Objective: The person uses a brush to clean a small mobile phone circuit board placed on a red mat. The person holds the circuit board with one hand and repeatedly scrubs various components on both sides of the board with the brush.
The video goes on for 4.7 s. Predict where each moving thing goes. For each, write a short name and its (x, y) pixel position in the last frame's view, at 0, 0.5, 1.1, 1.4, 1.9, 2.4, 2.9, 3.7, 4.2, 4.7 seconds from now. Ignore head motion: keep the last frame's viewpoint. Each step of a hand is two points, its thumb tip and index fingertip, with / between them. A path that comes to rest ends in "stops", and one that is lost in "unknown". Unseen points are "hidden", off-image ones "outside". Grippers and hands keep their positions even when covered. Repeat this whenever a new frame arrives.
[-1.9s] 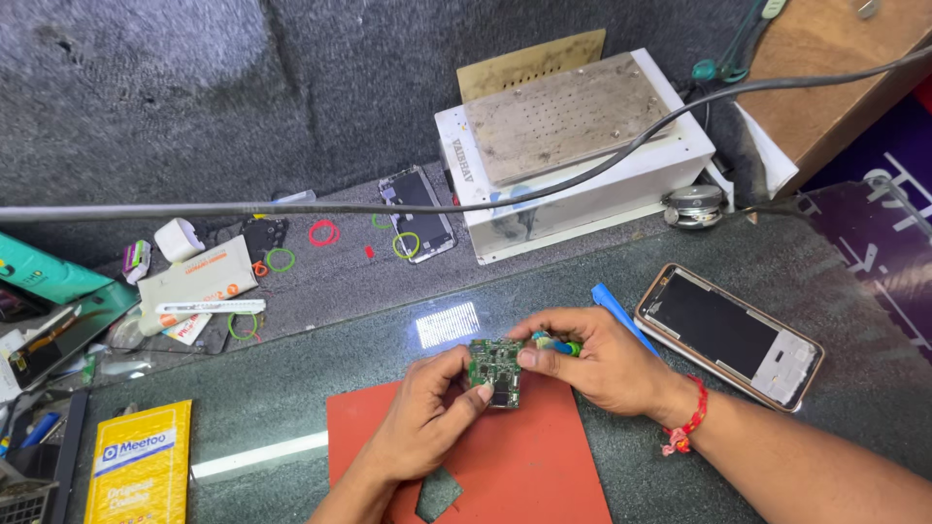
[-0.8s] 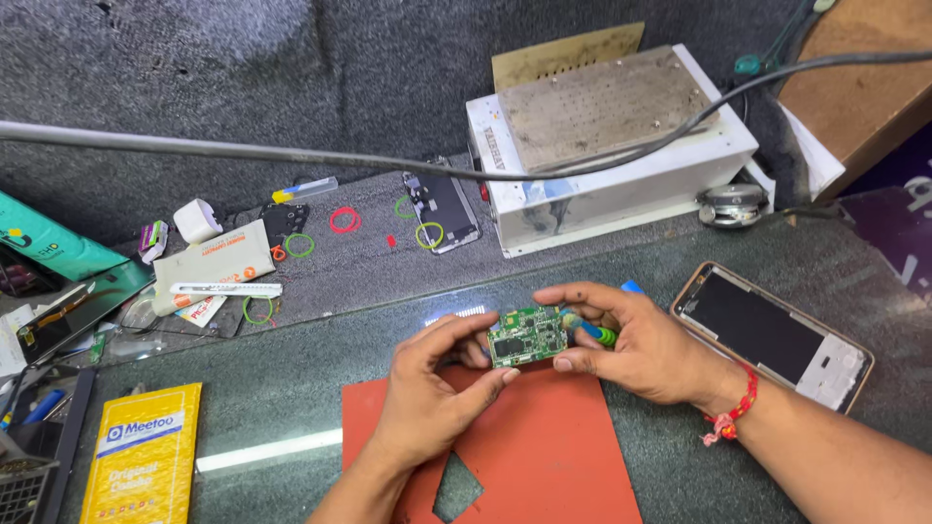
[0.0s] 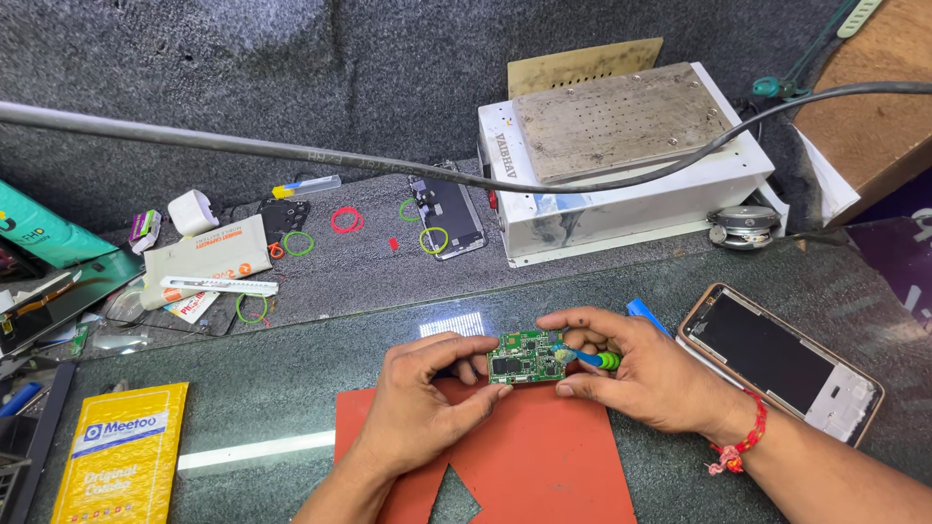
small green circuit board: (527, 357) (527, 361) (527, 363) (528, 366) (527, 372) (532, 382) (532, 395) (534, 413) stops
blue and green toothbrush: (594, 360) (592, 361) (591, 360) (593, 361) (589, 367) (584, 374) (575, 373) (569, 379) stops
left hand: (499, 391)/(496, 345) (501, 399)/(495, 356) (505, 408)/(495, 363) (504, 405)/(494, 361) (494, 399)/(498, 351) (492, 398)/(508, 353) (506, 429)/(510, 357) (510, 442)/(511, 383) stops
right hand: (562, 395)/(537, 329) (562, 396)/(536, 330) (565, 398)/(535, 328) (563, 402)/(534, 332) (560, 425)/(537, 343) (560, 441)/(526, 346) (558, 457)/(522, 353) (560, 477)/(522, 373) stops

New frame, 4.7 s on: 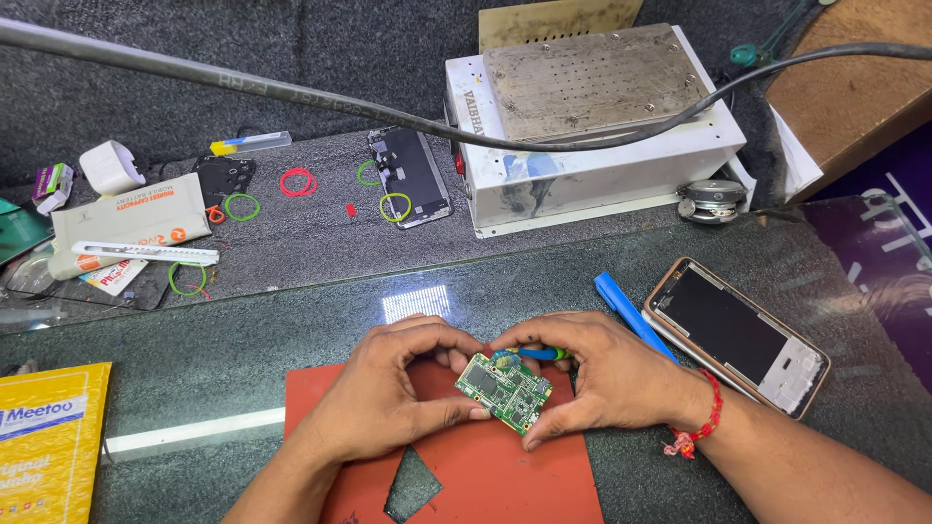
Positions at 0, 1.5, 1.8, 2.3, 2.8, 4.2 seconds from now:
small green circuit board: (504, 392) (501, 390) (504, 390) (505, 392) (490, 353) (495, 358)
blue and green toothbrush: (542, 355) (537, 353) (540, 352) (539, 355) (562, 331) (561, 359)
left hand: (482, 420)/(481, 357) (480, 420)/(476, 357) (485, 422)/(476, 360) (484, 421)/(477, 361) (468, 377)/(443, 352) (470, 369)/(478, 327)
right hand: (532, 451)/(494, 350) (525, 447)/(488, 348) (532, 446)/(494, 351) (533, 452)/(490, 351) (541, 362)/(528, 320) (507, 425)/(495, 305)

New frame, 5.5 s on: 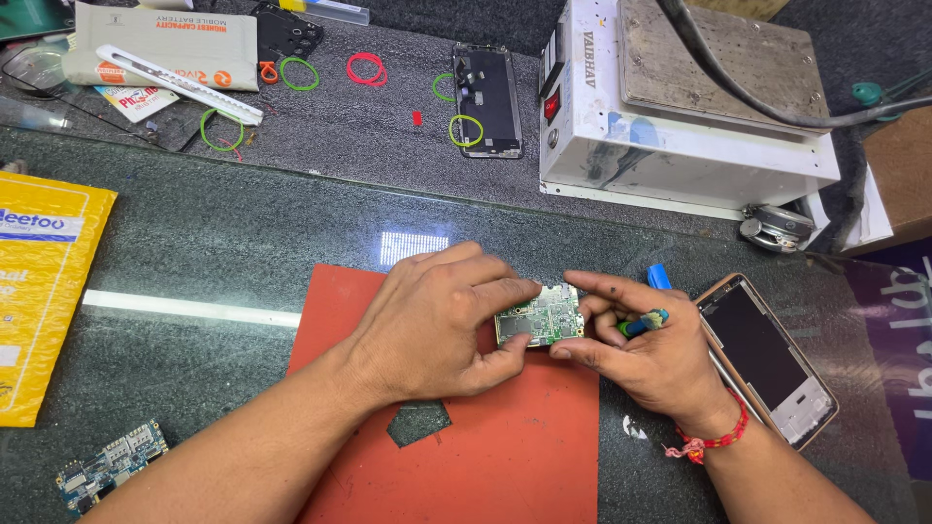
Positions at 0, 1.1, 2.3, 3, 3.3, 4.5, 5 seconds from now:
small green circuit board: (539, 316) (535, 322) (556, 308) (559, 311) (557, 309) (568, 322) (570, 324)
left hand: (519, 343)/(530, 292) (526, 341)/(527, 304) (530, 319)/(539, 283) (530, 319)/(541, 288) (531, 321)/(537, 287) (540, 340)/(547, 318) (544, 341)/(548, 320)
right hand: (563, 352)/(567, 275) (559, 358)/(561, 282) (586, 328)/(582, 285) (589, 336)/(580, 279) (585, 339)/(577, 291) (584, 345)/(576, 317) (589, 350)/(577, 325)

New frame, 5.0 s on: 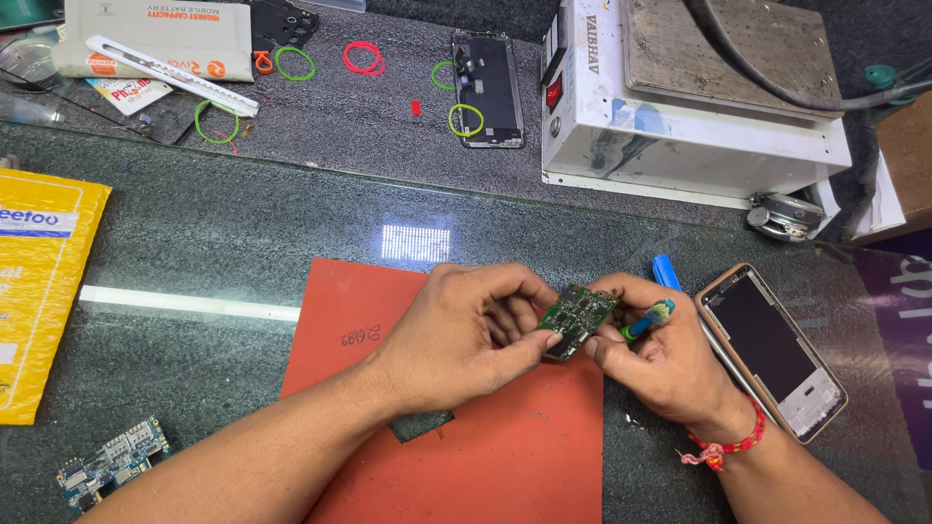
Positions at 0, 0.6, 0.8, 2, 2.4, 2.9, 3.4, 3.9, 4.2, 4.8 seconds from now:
small green circuit board: (575, 320) (576, 322) (575, 324) (543, 313) (546, 319) (554, 308) (541, 311) (546, 328) stops
blue and green toothbrush: (645, 322) (644, 321) (642, 322) (649, 339) (637, 327) (645, 323) (644, 335) (641, 332) (639, 337) (638, 340)
left hand: (548, 339)/(552, 317) (550, 345)/(550, 322) (550, 346)/(548, 323) (552, 342)/(501, 335) (552, 347)/(514, 340) (549, 337)/(515, 325) (554, 322)/(542, 321) (553, 339)/(542, 334) stops
right hand: (594, 346)/(582, 321) (596, 345)/(579, 319) (592, 348)/(579, 324) (577, 320)/(579, 304) (576, 320)/(578, 310) (571, 328)/(579, 287) (582, 325)/(579, 308) (593, 324)/(580, 325) (588, 325)/(582, 326) (580, 330)/(584, 332)

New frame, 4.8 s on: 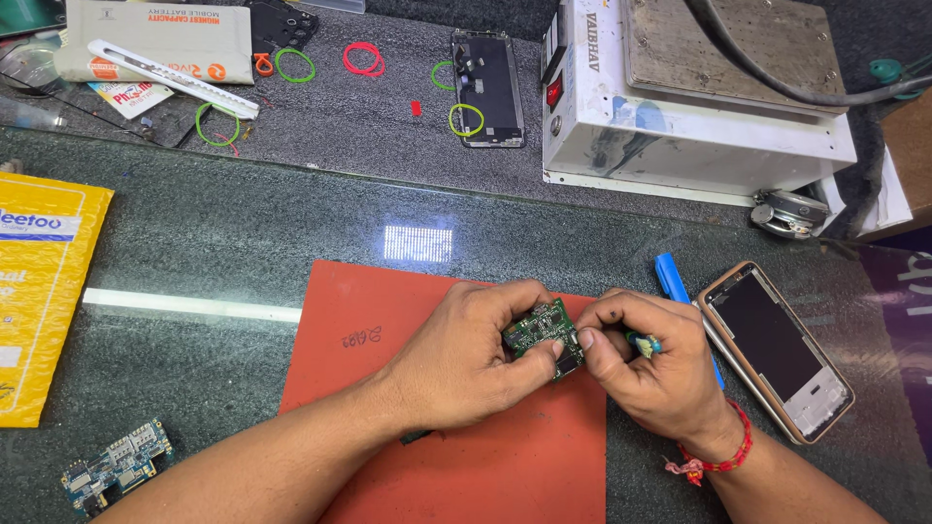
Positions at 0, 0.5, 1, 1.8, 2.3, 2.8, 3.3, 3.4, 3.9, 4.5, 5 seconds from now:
small green circuit board: (545, 336) (546, 339) (514, 325) (516, 335) (514, 334) (516, 342) (508, 348) (505, 346) (510, 356) (519, 350) (509, 349)
blue and green toothbrush: (641, 344) (639, 341) (603, 287) (573, 340) (576, 312) (570, 302) (555, 315) (541, 336) (546, 332) (554, 320) (537, 341)
left hand: (553, 350)/(541, 342) (556, 353)/(554, 335) (518, 360)/(530, 269) (514, 394)/(541, 265) (504, 386)/(533, 279) (495, 390)/(544, 289) (492, 394)/(542, 278) (488, 392)/(540, 273) (477, 393)/(553, 271) (496, 395)/(551, 282) (493, 393)/(546, 284)
right hand: (582, 333)/(586, 336) (586, 337)/(586, 344) (588, 303)/(570, 283) (587, 365)/(543, 358) (580, 326)/(547, 313) (574, 324)/(545, 319) (564, 345)/(532, 342) (545, 357)/(521, 360) (545, 354)/(524, 355) (554, 338)/(531, 334) (540, 361)/(511, 359)

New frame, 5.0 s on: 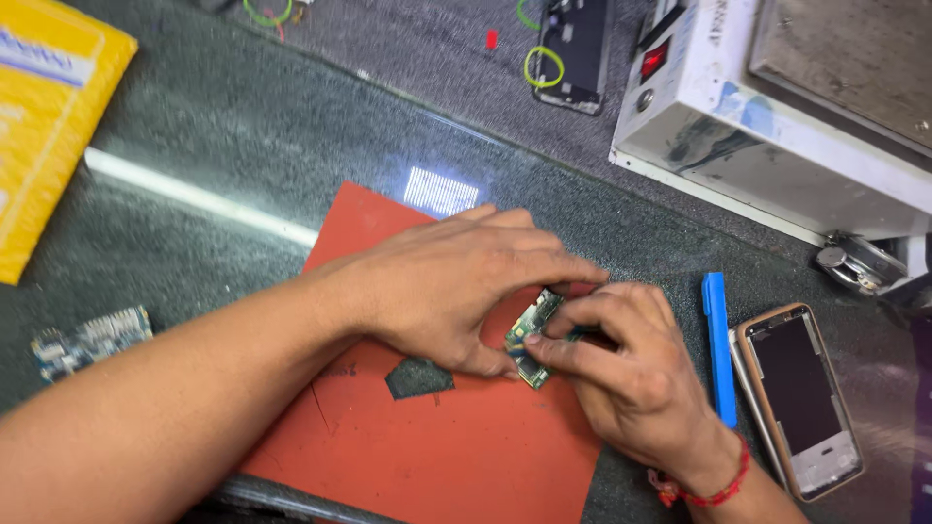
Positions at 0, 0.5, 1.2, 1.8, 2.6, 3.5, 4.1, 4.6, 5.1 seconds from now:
small green circuit board: (537, 338) (536, 338) (530, 343) (531, 344) (522, 323) (521, 319) (527, 323) stops
blue and green toothbrush: (568, 336) (568, 348) (590, 332) (577, 344) (580, 340) (586, 324) (597, 312) (604, 325) (598, 330)
left hand: (507, 377)/(600, 280) (500, 391)/(584, 286) (508, 406)/(556, 313) (504, 402)/(558, 312) (516, 395)/(524, 279) (517, 384)/(528, 288) stops
right hand: (565, 357)/(536, 348) (572, 383)/(549, 380) (582, 357)/(560, 351) (571, 377)/(555, 369) (576, 369)/(563, 358) (581, 347)/(566, 345) (587, 327)/(578, 316) (598, 347)/(585, 344) (593, 352)/(580, 343)

